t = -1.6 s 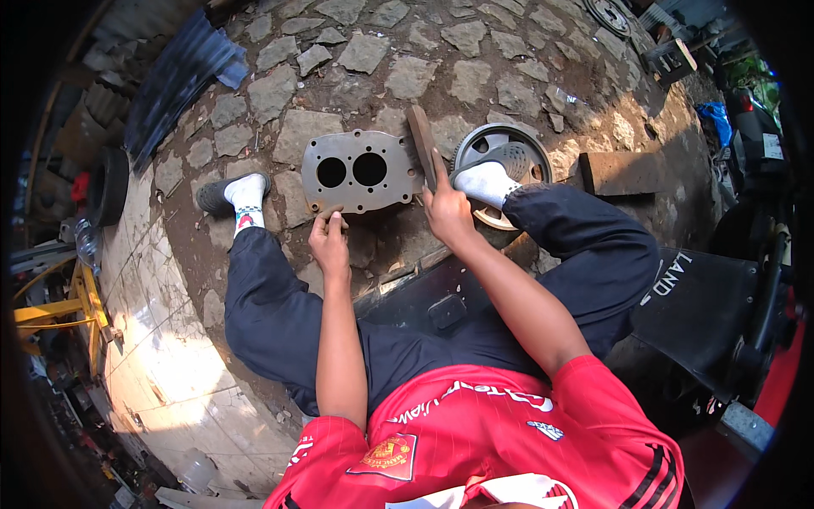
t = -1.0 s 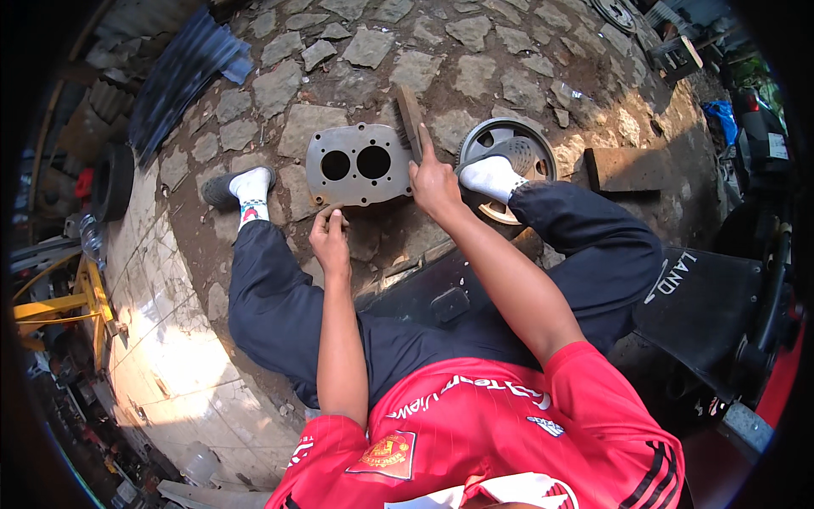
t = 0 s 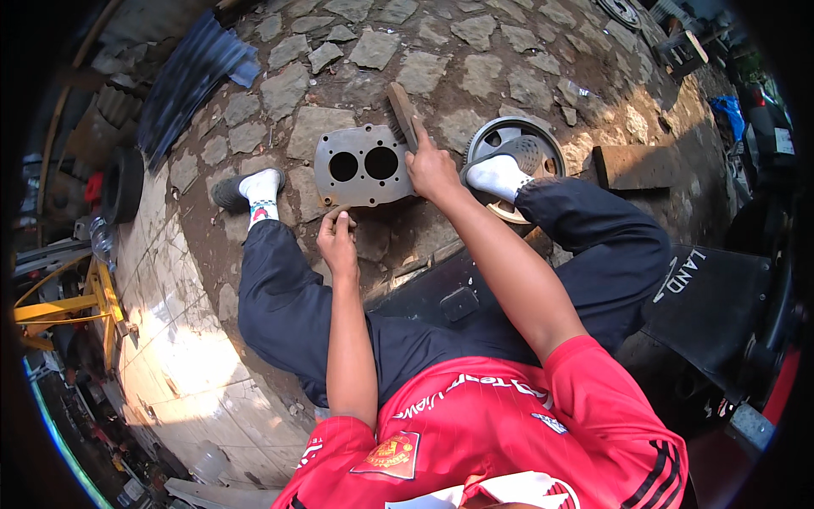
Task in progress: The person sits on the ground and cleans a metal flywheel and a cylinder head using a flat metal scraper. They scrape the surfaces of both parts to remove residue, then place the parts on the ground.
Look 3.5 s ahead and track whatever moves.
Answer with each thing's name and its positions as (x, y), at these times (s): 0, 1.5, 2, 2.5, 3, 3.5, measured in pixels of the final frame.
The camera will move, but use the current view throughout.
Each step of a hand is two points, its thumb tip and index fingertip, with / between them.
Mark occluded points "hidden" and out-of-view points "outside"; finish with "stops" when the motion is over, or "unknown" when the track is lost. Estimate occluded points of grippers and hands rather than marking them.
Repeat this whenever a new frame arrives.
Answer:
wooden-handled wire brush: (407, 120) (355, 153) (417, 171) (335, 199) (349, 194) (446, 170)
left hand: (341, 213)/(346, 208) (313, 228)/(316, 221) (313, 226)/(318, 219) (298, 227)/(303, 224) stops
right hand: (412, 162)/(422, 118) (381, 197)/(364, 158) (444, 218)/(430, 173) (382, 239)/(356, 200) (389, 240)/(371, 199) (477, 215)/(457, 176)

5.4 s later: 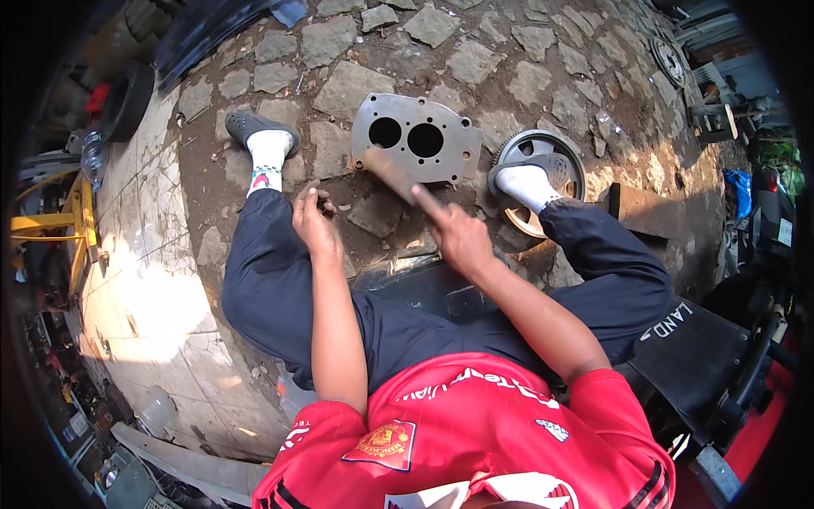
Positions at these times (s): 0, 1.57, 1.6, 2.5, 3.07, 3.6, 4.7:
wooden-handled wire brush: (401, 182) (332, 193) (336, 187) (351, 146) (333, 153) (338, 154) (373, 137)
left hand: (311, 189)/(314, 182) (289, 200)/(292, 192) (285, 204)/(288, 196) (296, 182)/(300, 176) (287, 187)/(292, 180) (290, 182)/(295, 179) (297, 178)/(303, 171)
right hand: (432, 227)/(418, 188) (367, 236)/(354, 194) (368, 237)/(356, 194) (381, 197)/(368, 152) (359, 203)/(346, 161) (366, 205)/(352, 161) (390, 190)/(383, 140)

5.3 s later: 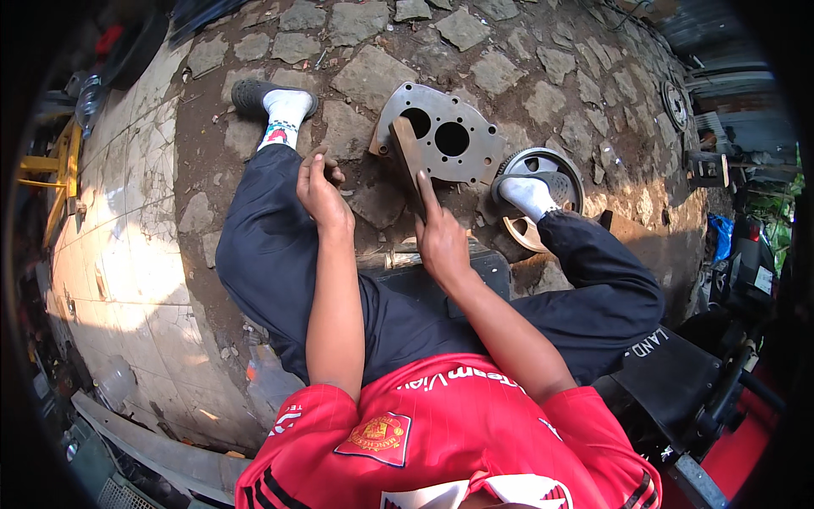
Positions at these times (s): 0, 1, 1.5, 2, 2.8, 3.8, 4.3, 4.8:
wooden-handled wire brush: (413, 160) (454, 169) (473, 174) (403, 207) hidden (421, 192) stops
reddish-brown sandpaper piece: hidden hidden hidden hidden (356, 152) (438, 11) (424, 27) (445, 53)
left hand: (316, 154)/(322, 146) (319, 154)/(324, 148) (332, 152)/(339, 146) (321, 162)/(326, 156) (327, 176)/(336, 165) (402, 6)/(402, 2) (416, 43)/(409, 36) (425, 47)/(428, 38)
right hand: (419, 222)/(428, 174) (463, 227)/(469, 186) (481, 227)/(487, 190) (422, 231)/(413, 198) (342, 156)/(350, 133) outside (435, 27)/(438, 20) (474, 53)/(465, 48)

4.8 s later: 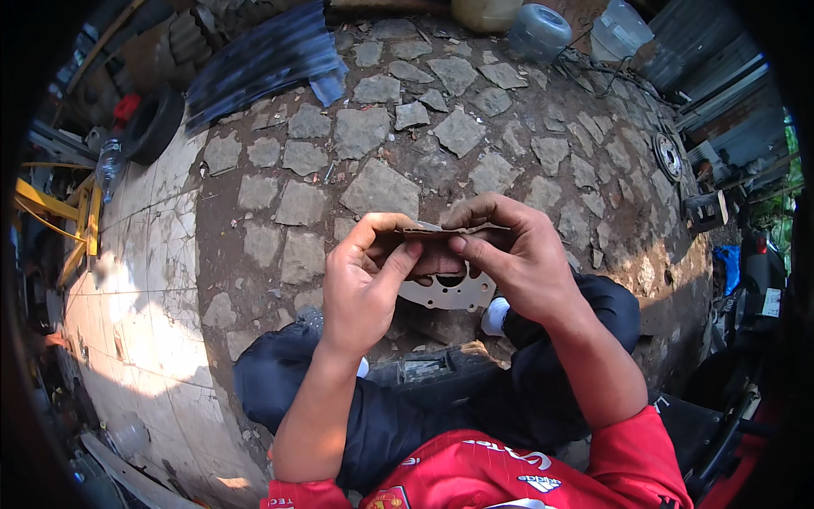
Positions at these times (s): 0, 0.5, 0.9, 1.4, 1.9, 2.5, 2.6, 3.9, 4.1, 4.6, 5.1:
reddish-brown sandpaper piece: (431, 246) (429, 258) (435, 268) (441, 249) (435, 248) (443, 251) (440, 253) (460, 262) (459, 267) (461, 252) (458, 260)
left hand: (414, 244)/(417, 226) (424, 260)/(417, 233) (414, 269)/(415, 250) (418, 266)/(418, 244) (419, 266)/(412, 242) (426, 265)/(407, 225) (417, 256)/(396, 218) (442, 281)/(430, 227) (435, 279)/(439, 248) (447, 270)/(443, 249) (440, 260)/(433, 247)
right hand: (456, 244)/(449, 235) (455, 261)/(447, 238) (450, 269)/(442, 244) (456, 247)/(469, 219) (441, 277)/(440, 232) (474, 251)/(470, 221) (478, 252)/(473, 219) (489, 260)/(478, 241) (481, 272)/(469, 248) (485, 253)/(483, 226) (460, 286)/(465, 256)

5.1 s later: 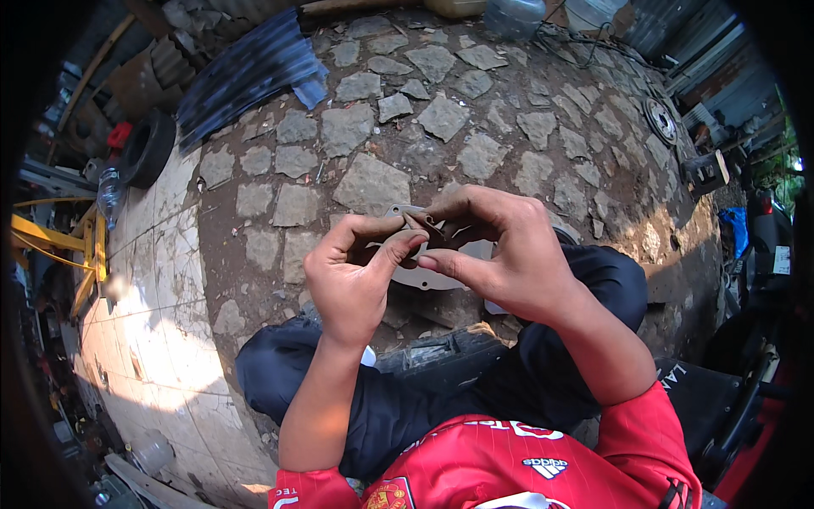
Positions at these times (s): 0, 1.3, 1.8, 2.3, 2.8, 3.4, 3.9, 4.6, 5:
reddish-brown sandpaper piece: (426, 229) (408, 261) (413, 258) (420, 266) (408, 245) (414, 255) (411, 249) (408, 248) (401, 237)
left hand: (409, 231)/(401, 220) (376, 241)/(371, 239) (393, 245)/(388, 246) (392, 246)/(387, 246) (393, 242)/(389, 244) (393, 241)/(388, 244) (392, 241)/(387, 243) (366, 246)/(376, 247) (363, 237)/(375, 239)
right hand: (428, 253)/(432, 224) (399, 262)/(405, 255) (401, 258)/(411, 254) (408, 268)/(418, 265) (399, 251)/(410, 248) (402, 258)/(413, 258) (399, 253)/(410, 249) (397, 256)/(407, 248) (391, 247)/(405, 239)

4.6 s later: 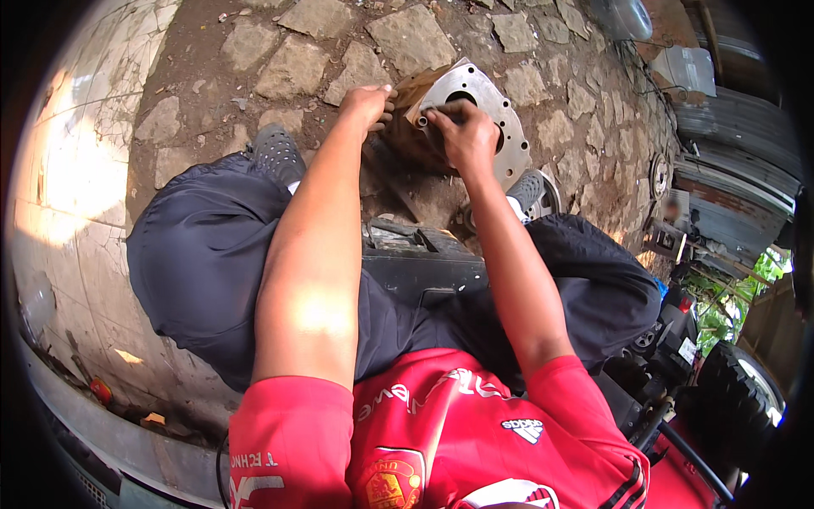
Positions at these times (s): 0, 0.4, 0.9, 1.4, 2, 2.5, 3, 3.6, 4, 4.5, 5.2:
reddish-brown sandpaper piece: (444, 113) (442, 99) (450, 108) (453, 123) (446, 114) (444, 119) (425, 157) (418, 152) (449, 142) (443, 134) (426, 135)
left hand: (385, 87)/(389, 96) (390, 77)/(397, 87) (395, 84)/(398, 92) (393, 77)/(392, 84) (401, 88)/(395, 92) (392, 85)/(391, 86) (407, 86)/(400, 83) (402, 149)/(406, 146) (399, 132)/(396, 132) (409, 119)/(404, 117) (420, 128)/(413, 138)
right hand: (428, 114)/(440, 112) (427, 102)/(442, 103) (434, 102)/(447, 105) (438, 119)/(448, 119) (435, 114)/(446, 118) (431, 118)/(443, 125) (415, 156)/(422, 160) (411, 152)/(409, 149) (444, 135)/(441, 137) (431, 128)/(440, 132) (465, 107)/(473, 103)

